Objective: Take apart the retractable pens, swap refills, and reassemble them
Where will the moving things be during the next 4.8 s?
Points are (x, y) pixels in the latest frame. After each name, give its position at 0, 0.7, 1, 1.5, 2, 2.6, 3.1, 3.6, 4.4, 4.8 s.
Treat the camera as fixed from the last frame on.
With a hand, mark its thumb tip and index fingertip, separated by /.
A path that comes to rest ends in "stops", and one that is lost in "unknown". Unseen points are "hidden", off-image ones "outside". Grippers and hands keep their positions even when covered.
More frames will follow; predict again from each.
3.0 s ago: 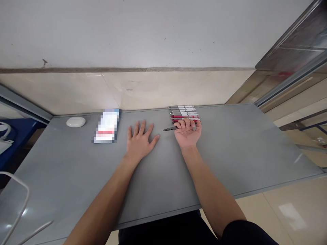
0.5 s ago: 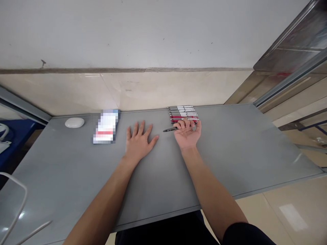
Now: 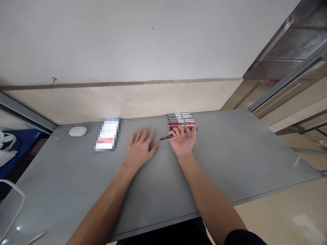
black retractable pen with clear barrel: (174, 135) (168, 134) (164, 134) (165, 136) (182, 132) stops
left hand: (157, 144)/(154, 132) (156, 142)/(159, 138) (154, 141)/(156, 138) (153, 141)/(154, 134) (153, 143)/(151, 134) (152, 143)/(151, 134) (152, 144)/(151, 134) (146, 148)/(146, 136) (146, 147)/(146, 137) (160, 140)/(159, 133)
right hand: (195, 125)/(187, 132) (187, 122)/(178, 128) (167, 133)/(164, 127) (167, 136)/(161, 137) (183, 133)/(178, 132) (184, 131)/(178, 131) (164, 141)/(161, 138) (154, 148)/(153, 138) (155, 145)/(155, 139) (171, 133)/(167, 129)

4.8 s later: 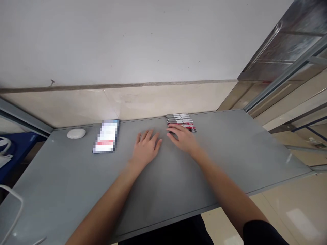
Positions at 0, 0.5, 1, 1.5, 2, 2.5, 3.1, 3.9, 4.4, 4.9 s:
black retractable pen with clear barrel: (183, 132) (177, 131) (182, 131) (179, 136) (179, 138) (177, 138) (173, 137) hidden hidden hidden
bunch of white and red retractable pens: (180, 122) (177, 122) (178, 123) (178, 127) (179, 129) (178, 129) (177, 130) (163, 129) (156, 127) (153, 127)
left hand: (160, 140)/(159, 134) (175, 132)/(172, 123) (178, 132)/(173, 121) (167, 129)/(169, 123) (173, 136)/(178, 130) (170, 131)/(175, 130) (171, 132)/(168, 133) (171, 133)/(164, 121) (154, 132)/(159, 121) (156, 132)/(155, 120)
right hand: (170, 134)/(166, 130) (180, 131)/(176, 120) (179, 122)/(176, 116) (178, 124)/(176, 120) (178, 126)/(174, 121) (177, 125)/(174, 124) (185, 127)/(174, 126) (176, 126)/(169, 122) (170, 129)/(169, 125) (162, 131)/(160, 126)

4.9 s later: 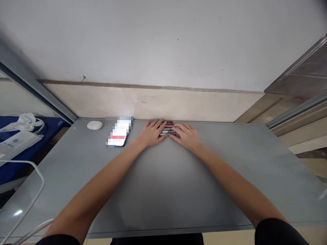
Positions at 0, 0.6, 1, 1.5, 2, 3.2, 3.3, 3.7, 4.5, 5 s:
bunch of white and red retractable pens: (164, 129) (158, 126) stops
white retractable pen with gray grip: hidden hidden hidden hidden (155, 131) (155, 131) (155, 131) (156, 130) (165, 130) (168, 144)
left hand: (167, 135)/(167, 122) (159, 131)/(162, 122) (160, 132)/(163, 123) (160, 132)/(162, 123) (157, 153)/(159, 143) (158, 131)/(161, 129) (158, 131)/(161, 129) (158, 130)/(162, 129) (164, 135)/(166, 132) (169, 143)/(172, 142)
right hand: (172, 135)/(172, 129) (168, 133)/(167, 125) (168, 133)/(167, 125) (169, 134)/(167, 127) (166, 151)/(164, 142) (167, 149)/(165, 142) (167, 150)/(165, 142) (167, 150)/(165, 142) (173, 140)/(169, 131) (177, 132)/(174, 130)

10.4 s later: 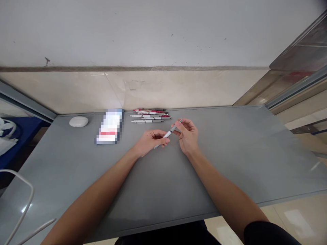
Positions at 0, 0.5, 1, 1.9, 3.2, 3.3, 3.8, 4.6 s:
left hand: (170, 140)/(170, 138) (169, 138)/(171, 140) (169, 138)/(169, 145) (168, 137)/(170, 140) (168, 138)/(171, 144) stops

